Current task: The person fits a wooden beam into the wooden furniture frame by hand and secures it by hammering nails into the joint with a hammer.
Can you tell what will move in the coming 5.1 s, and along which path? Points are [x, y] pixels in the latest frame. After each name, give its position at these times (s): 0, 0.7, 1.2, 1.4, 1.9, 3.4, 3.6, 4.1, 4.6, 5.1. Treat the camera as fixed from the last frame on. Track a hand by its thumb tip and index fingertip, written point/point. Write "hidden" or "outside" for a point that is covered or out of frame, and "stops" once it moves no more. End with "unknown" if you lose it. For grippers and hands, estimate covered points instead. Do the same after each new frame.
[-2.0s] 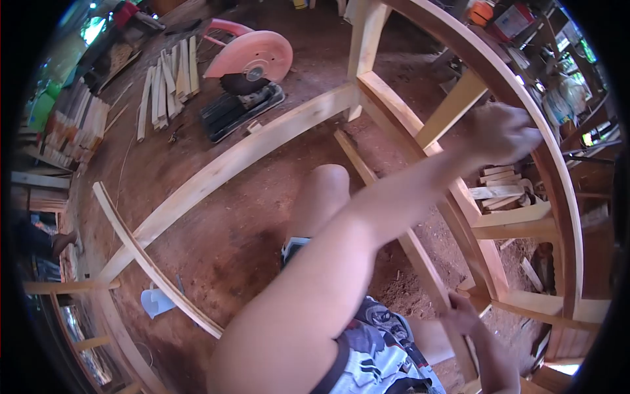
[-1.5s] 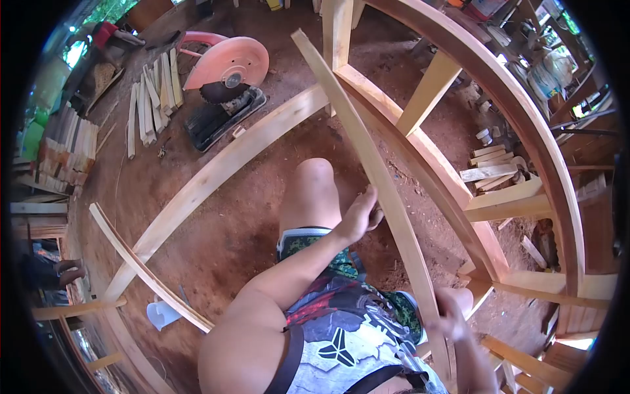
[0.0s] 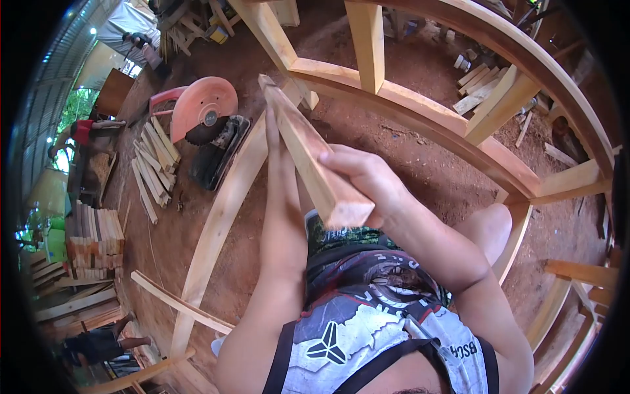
long light wooden beam: [293, 130] [310, 131] [312, 131] [334, 133] [356, 132] [398, 141] [396, 139] [391, 137] [401, 144] [401, 144]
left hand: [285, 132]/[298, 111] [325, 159]/[315, 137] [298, 118]/[313, 117] [323, 121]/[334, 126] [341, 144]/[345, 148] [352, 210]/[350, 208] [353, 209]/[352, 207] [347, 205]/[345, 205] [345, 204]/[343, 203] [345, 202]/[343, 200]
right hand: [324, 152]/[307, 155] [312, 187]/[327, 142] [369, 208]/[380, 157] [412, 195]/[424, 174] [460, 196]/[446, 204] [455, 186]/[454, 186] stops

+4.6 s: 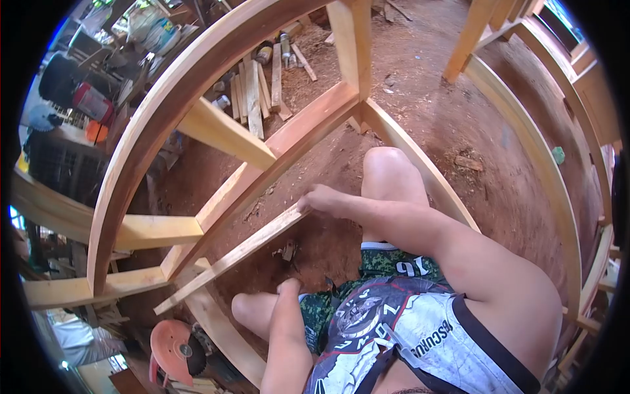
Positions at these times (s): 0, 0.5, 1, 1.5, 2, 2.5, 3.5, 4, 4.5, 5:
long light wooden beam: [239, 252] [239, 254] [240, 252] [243, 250] [241, 252] [241, 252] [240, 248] [218, 256] [214, 258] [219, 254]
left hand: [298, 285]/[298, 286] [296, 285]/[294, 286] [298, 286]/[295, 286] [299, 287]/[295, 286] [299, 285]/[294, 284] [300, 285]/[294, 284] [307, 281]/[299, 279] [208, 277]/[221, 264] [212, 266]/[222, 265] [217, 261]/[225, 260]
right hand: [299, 208]/[302, 206] [299, 208]/[302, 204] [298, 208]/[299, 204] [298, 206]/[300, 203] [298, 205]/[301, 206] [298, 207]/[301, 204] [296, 188]/[298, 196] [309, 172]/[302, 175] [311, 179]/[309, 186] [313, 179]/[312, 189]

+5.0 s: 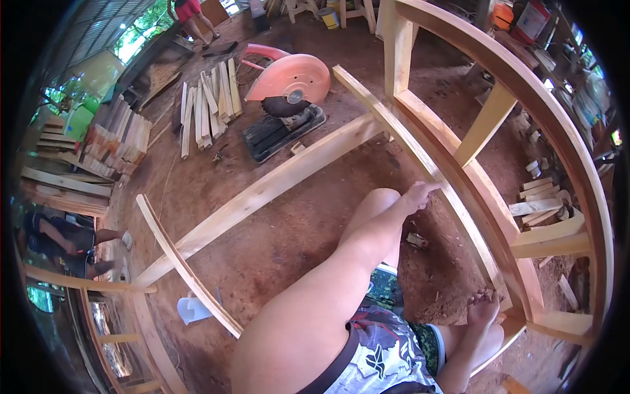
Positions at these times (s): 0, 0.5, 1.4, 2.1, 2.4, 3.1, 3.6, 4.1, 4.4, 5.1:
long light wooden beam: [443, 183] [445, 185] [451, 218] [458, 227] [460, 224] [460, 222] [463, 226] [457, 238] stops
left hand: [441, 183]/[438, 190] [440, 180]/[437, 187] [426, 145]/[417, 151] [440, 168]/[434, 174] [443, 164]/[438, 171] [442, 162]/[437, 167] [442, 169]/[435, 175] [442, 176]/[432, 177] [453, 188]/[442, 190] [461, 200]/[450, 196]
right hand: [494, 290]/[488, 290] [499, 291]/[494, 294] [500, 304]/[499, 297] [510, 309]/[510, 299] [511, 306]/[510, 296] [512, 297]/[511, 293] [508, 297]/[508, 290] [499, 299]/[491, 297] [504, 296]/[493, 298] [482, 336]/[482, 328]

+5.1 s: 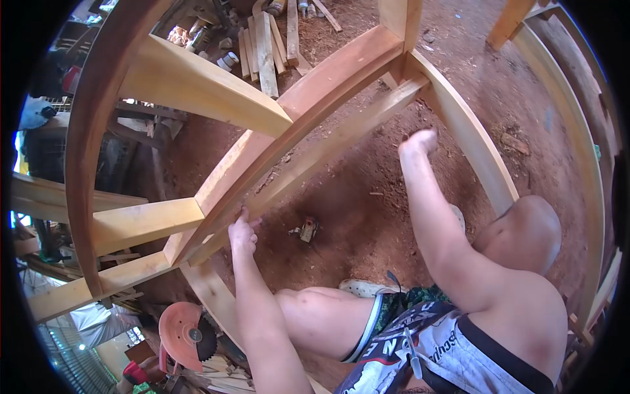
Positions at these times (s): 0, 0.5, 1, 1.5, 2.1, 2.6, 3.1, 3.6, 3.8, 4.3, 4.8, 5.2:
long light wooden beam: [305, 164] [306, 162] [303, 156] [299, 160] [301, 156] [302, 155] [296, 162] [278, 171] [278, 171] [257, 188] [194, 260] [208, 216]
left hand: [243, 204]/[245, 210] [242, 204]/[240, 206] [241, 206]/[242, 207] [241, 206]/[243, 209] [240, 206]/[239, 206] [241, 206]/[241, 208] [247, 208]/[249, 209] [243, 231]/[249, 219] [254, 226]/[259, 214] [231, 229]/[239, 227] [217, 329]/[225, 331] [216, 330]/[222, 329]
right hand: [431, 122]/[419, 121] [434, 104]/[419, 103] [389, 71]/[396, 72] [419, 87]/[408, 85] [411, 81]/[397, 80] [410, 82]/[393, 75] [396, 77]/[379, 74] [397, 112]/[383, 120] [424, 104]/[412, 107] [201, 245]/[206, 240] [195, 270]/[192, 260] [197, 249]/[199, 243]

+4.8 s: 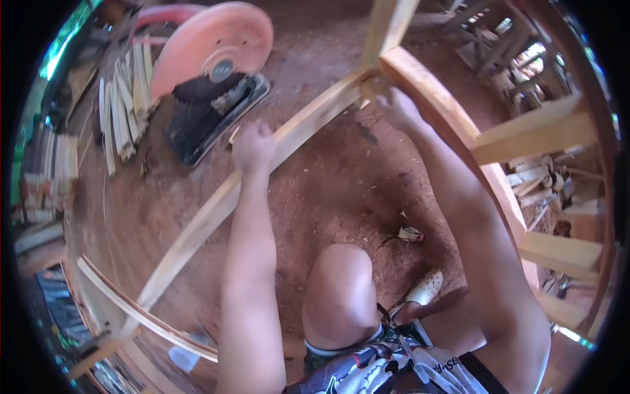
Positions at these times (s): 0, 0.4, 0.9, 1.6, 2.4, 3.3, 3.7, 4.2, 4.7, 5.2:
long light wooden beam: [372, 89] [417, 112] [417, 118] [458, 178] [468, 207] [481, 223] [475, 221] [474, 227] [464, 221] [462, 218]
left hand: [261, 123]/[256, 134] [262, 123]/[260, 129] [259, 122]/[258, 133] [265, 117]/[253, 131] [268, 121]/[271, 132] [267, 122]/[267, 131] [335, 137]/[317, 151] [350, 129]/[335, 139] [337, 144]/[321, 154] [333, 149]/[317, 155]
right hand: [378, 99]/[384, 92] [369, 83]/[374, 85] [365, 79]/[371, 80] [377, 116]/[385, 93] [464, 197]/[467, 191] [484, 284]/[485, 266] [472, 247]/[488, 228] [499, 298]/[516, 294] [497, 298]/[498, 300] [510, 303]/[507, 293]

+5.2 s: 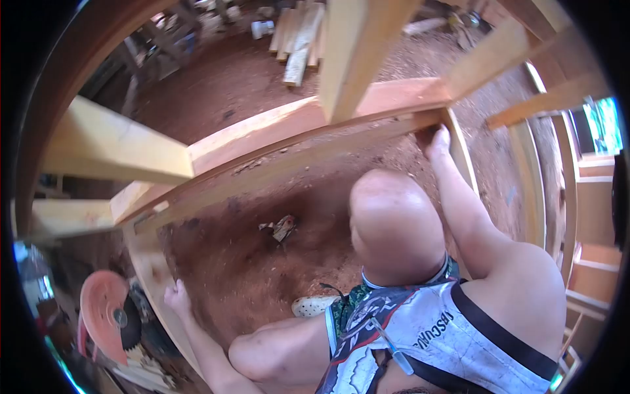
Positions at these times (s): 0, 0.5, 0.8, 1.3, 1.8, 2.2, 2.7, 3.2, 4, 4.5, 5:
long light wooden beam: [290, 163] [228, 201] stops
left hand: [177, 279]/[178, 293] [165, 270]/[167, 280] [154, 294]/[156, 295] [164, 329]/[169, 325] [167, 327]/[171, 324] [168, 330]/[170, 327] stops
right hand: [440, 122]/[427, 118] [349, 190]/[347, 220] [296, 216]/[312, 222] [338, 232]/[342, 245] [317, 224]/[317, 243] [320, 209]/[317, 229] [310, 228]/[311, 243] [313, 240]/[311, 251] [317, 226]/[317, 246] [321, 221]/[319, 243] [324, 235]/[319, 257]

